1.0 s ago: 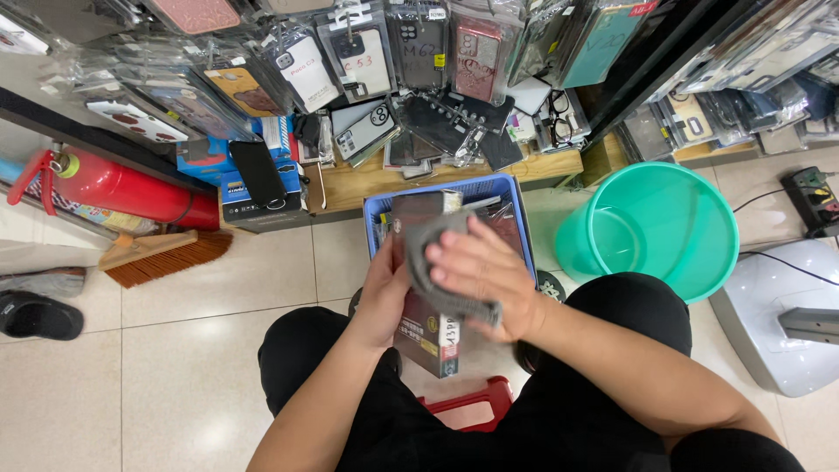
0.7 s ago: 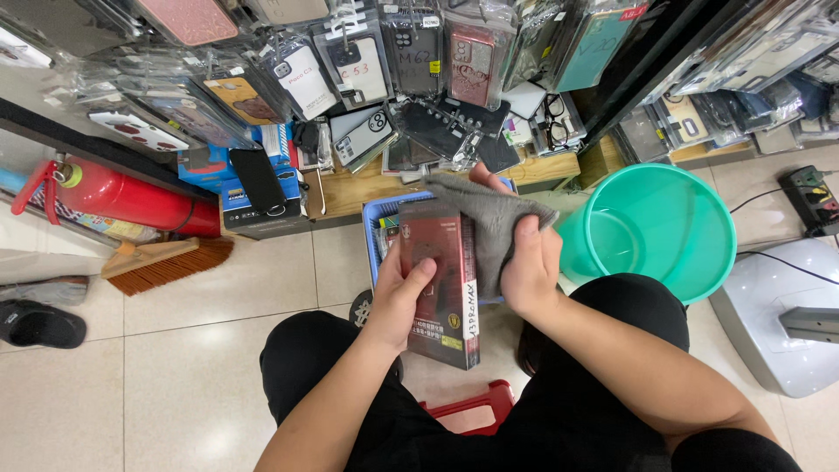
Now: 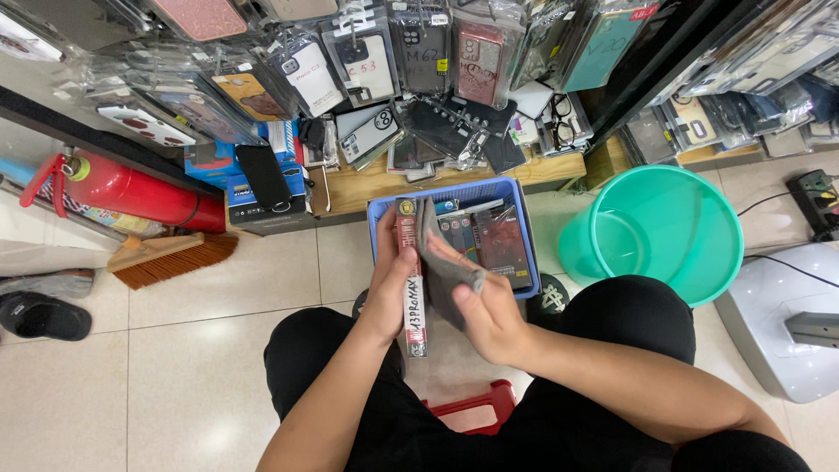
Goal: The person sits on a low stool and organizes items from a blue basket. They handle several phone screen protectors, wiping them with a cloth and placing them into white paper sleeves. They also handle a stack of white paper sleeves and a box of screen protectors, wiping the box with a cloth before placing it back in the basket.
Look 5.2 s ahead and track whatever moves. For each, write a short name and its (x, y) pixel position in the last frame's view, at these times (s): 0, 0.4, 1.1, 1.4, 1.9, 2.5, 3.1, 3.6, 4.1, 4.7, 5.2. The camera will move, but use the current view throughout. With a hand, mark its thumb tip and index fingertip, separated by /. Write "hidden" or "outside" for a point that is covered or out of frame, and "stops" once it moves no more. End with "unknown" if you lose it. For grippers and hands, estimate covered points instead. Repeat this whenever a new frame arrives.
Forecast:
gray cleaning cloth: (446, 269) (394, 313) (462, 228) (408, 294) (449, 231) (397, 298) (451, 219) (454, 226) (465, 245) (451, 264) (435, 291)
dark red screen protector pack: (412, 278) (396, 274) (407, 272) (399, 264) (452, 312) (366, 248) (449, 305) (439, 282) (353, 238) (356, 235) (335, 239)
left hand: (412, 242)/(394, 198) (343, 238)/(382, 196) (365, 228)/(399, 214) (352, 212)/(396, 185) (436, 259)/(456, 219) (314, 220)/(370, 193) (433, 263)/(444, 216) (447, 305)/(411, 208) (281, 227)/(335, 199) (295, 282)/(252, 233) (332, 291)/(256, 253)
right hand: (463, 282)/(436, 262) (410, 366)/(372, 332) (482, 272)/(452, 210) (399, 373)/(374, 306) (456, 245)/(438, 188) (426, 363)/(386, 301) (472, 214)/(439, 203) (490, 265)/(438, 227) (489, 191)/(456, 206) (464, 215)/(439, 215) (468, 248)/(429, 254)

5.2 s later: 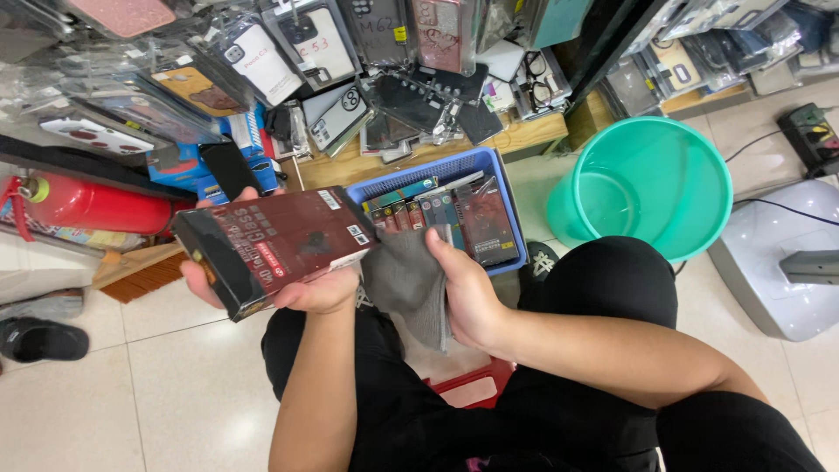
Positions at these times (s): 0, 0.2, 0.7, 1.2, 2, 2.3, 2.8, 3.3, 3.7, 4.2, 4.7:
gray cleaning cloth: (406, 282) (463, 221) (605, 191) (575, 205) stops
dark red screen protector pack: (278, 246) (259, 255) (337, 231) (328, 232) (390, 272) (396, 272) (388, 267) (377, 269) (357, 266) (328, 186) (351, 173)
blue plastic basket: (435, 219) (435, 219) (435, 219) (435, 219) (435, 219) (435, 219) (435, 219) (435, 219) (440, 220) (448, 158) (450, 154)
left hand: (279, 302)/(192, 272) (259, 300)/(173, 281) (306, 253)/(259, 202) (291, 199)/(265, 179) (387, 236)/(367, 240) (392, 233)/(367, 238) (379, 233)/(355, 238) (364, 233)/(352, 237) (332, 233)/(333, 241) (299, 147)/(323, 148) (331, 131)/(326, 134)
right hand: (433, 235)/(396, 244) (523, 166)/(469, 169) (624, 178)/(621, 176) (612, 175)/(637, 159) (497, 196)/(512, 208) (490, 202)/(512, 210) (494, 189)/(508, 202) (504, 192)/(512, 196) (517, 178)/(522, 186) (539, 145)/(542, 156) (538, 151)/(539, 164)

